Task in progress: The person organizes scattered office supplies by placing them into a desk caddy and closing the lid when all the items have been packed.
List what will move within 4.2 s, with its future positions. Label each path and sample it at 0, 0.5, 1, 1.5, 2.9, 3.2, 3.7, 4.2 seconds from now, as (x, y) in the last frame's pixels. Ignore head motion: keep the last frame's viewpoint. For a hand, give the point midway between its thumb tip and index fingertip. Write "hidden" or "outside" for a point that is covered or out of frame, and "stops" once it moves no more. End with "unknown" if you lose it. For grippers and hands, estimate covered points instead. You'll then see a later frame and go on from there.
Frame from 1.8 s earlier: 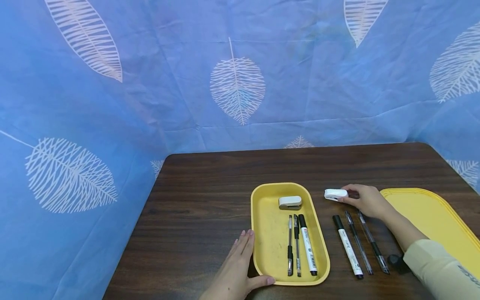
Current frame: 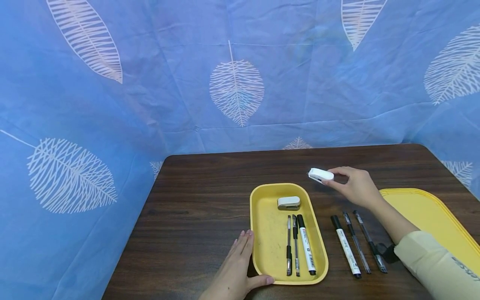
small white stapler: (321, 176) (305, 171) (285, 174) (275, 184) (269, 200) (268, 201) stops
right hand: (332, 178) (316, 173) (296, 177) (286, 186) (278, 200) (277, 203) stops

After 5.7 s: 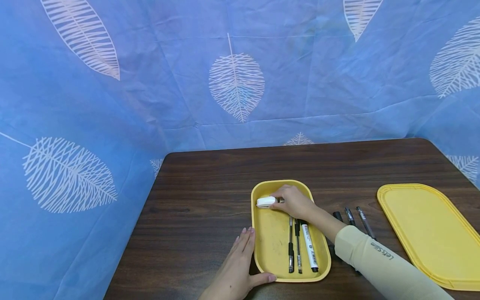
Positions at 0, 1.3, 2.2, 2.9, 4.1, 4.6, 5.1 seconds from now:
right hand: (275, 202) (276, 203) (279, 188) (284, 176) (301, 148) (321, 134) (335, 130)

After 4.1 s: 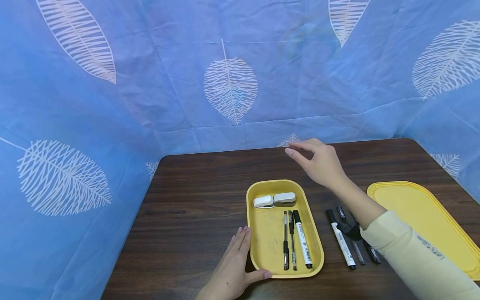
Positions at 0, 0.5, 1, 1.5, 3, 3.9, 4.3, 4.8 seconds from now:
right hand: (294, 148) (312, 133) (325, 129) (341, 129) (357, 165) (351, 195) (349, 205) (348, 210)

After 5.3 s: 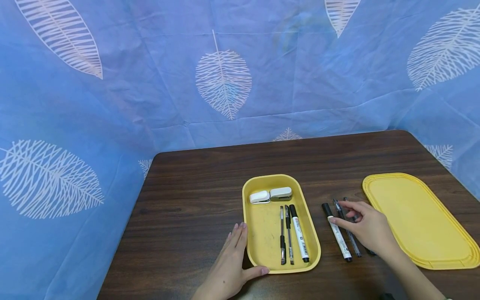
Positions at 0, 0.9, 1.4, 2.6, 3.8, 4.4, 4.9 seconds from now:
white marker with black cap: (337, 232) (337, 232) (337, 232) (335, 233) (328, 210) (315, 201) (296, 198)
right hand: (340, 211) (337, 217) (337, 221) (337, 225) (332, 202) (318, 192) (301, 188)

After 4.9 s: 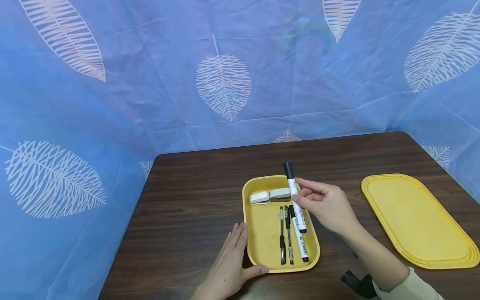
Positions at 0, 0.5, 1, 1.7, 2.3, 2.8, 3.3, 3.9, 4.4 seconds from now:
white marker with black cap: (295, 197) (279, 200) (272, 205) (264, 217) (259, 226) (257, 231) (258, 236) stops
right hand: (299, 188) (283, 192) (277, 197) (268, 207) (263, 217) (260, 224) (261, 228) stops

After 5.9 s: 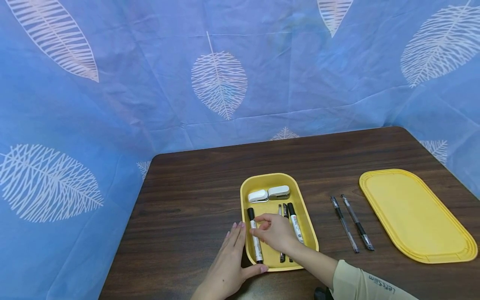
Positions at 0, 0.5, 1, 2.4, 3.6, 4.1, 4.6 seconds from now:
right hand: (258, 226) (256, 223) (257, 214) (277, 172) (325, 150) (337, 162) (343, 173)

